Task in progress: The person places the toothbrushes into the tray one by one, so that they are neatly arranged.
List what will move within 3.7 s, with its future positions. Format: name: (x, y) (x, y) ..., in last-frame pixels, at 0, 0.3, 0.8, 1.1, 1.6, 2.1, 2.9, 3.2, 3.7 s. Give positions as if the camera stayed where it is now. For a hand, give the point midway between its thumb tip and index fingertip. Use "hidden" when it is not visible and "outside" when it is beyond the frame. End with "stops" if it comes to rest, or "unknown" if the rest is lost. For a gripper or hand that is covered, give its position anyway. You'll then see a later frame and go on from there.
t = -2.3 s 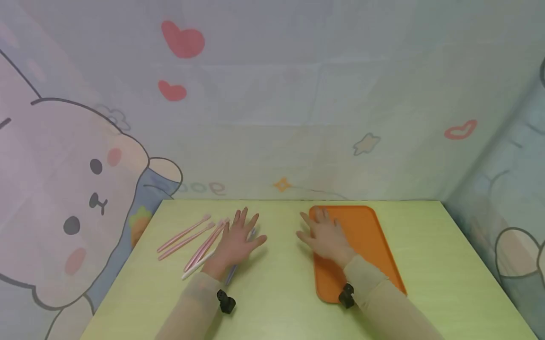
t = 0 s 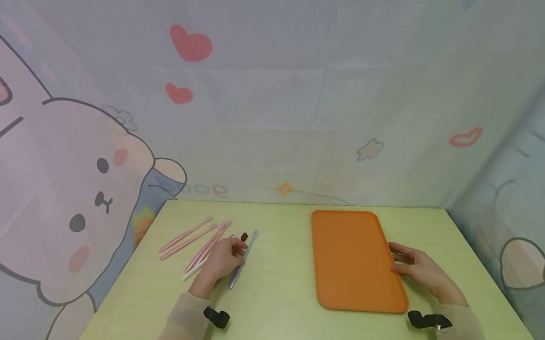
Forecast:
light blue toothbrush: (244, 259) (245, 259) (247, 258) (248, 258) (248, 259) (249, 260) (254, 252) (262, 247) (289, 245)
left hand: (245, 249) (247, 251) (249, 252) (250, 252) (249, 255) (250, 255) (254, 247) (262, 242) (288, 237)

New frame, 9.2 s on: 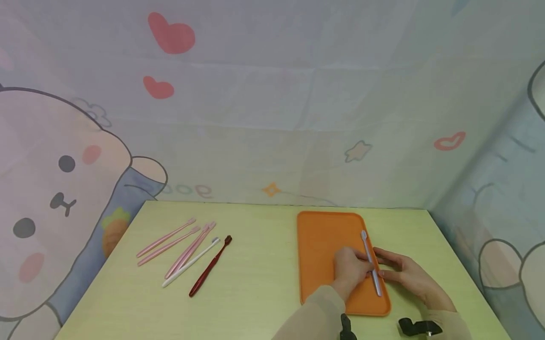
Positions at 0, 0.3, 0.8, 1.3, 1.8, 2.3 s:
left hand: (364, 258) (364, 257) (356, 253) (336, 247) (309, 242) (279, 240)

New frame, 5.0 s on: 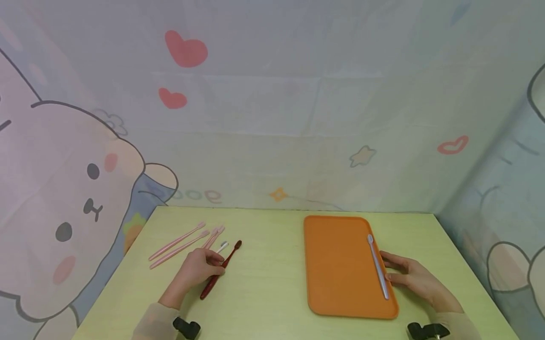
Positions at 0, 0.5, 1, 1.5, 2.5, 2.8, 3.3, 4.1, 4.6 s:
dark red toothbrush: (221, 269) (222, 270) (222, 271) (222, 270) (225, 267) (228, 264) (240, 261) (266, 256) (287, 254)
left hand: (226, 260) (227, 262) (226, 263) (226, 263) (229, 259) (232, 257) (243, 253) (266, 249) (286, 247)

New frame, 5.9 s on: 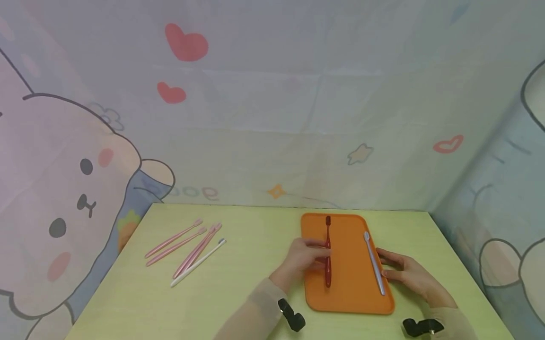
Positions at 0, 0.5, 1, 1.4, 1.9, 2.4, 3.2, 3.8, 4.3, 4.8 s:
dark red toothbrush: (328, 251) (347, 254) (357, 259) (362, 261) (367, 261) stops
left hand: (325, 244) (342, 246) (351, 249) (356, 251) stops

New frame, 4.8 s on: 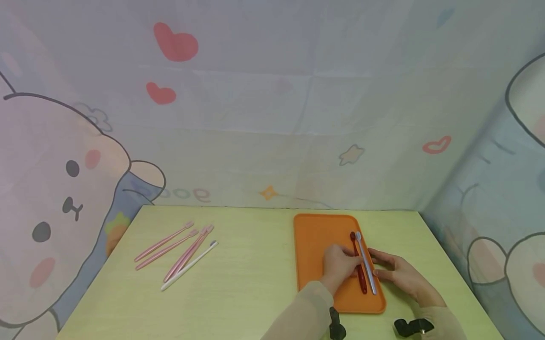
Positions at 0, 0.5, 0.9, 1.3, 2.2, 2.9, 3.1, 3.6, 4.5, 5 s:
left hand: (352, 252) (345, 247) (339, 244) (327, 241) (292, 238) (228, 242) (213, 243) (192, 252) (202, 260) (204, 261)

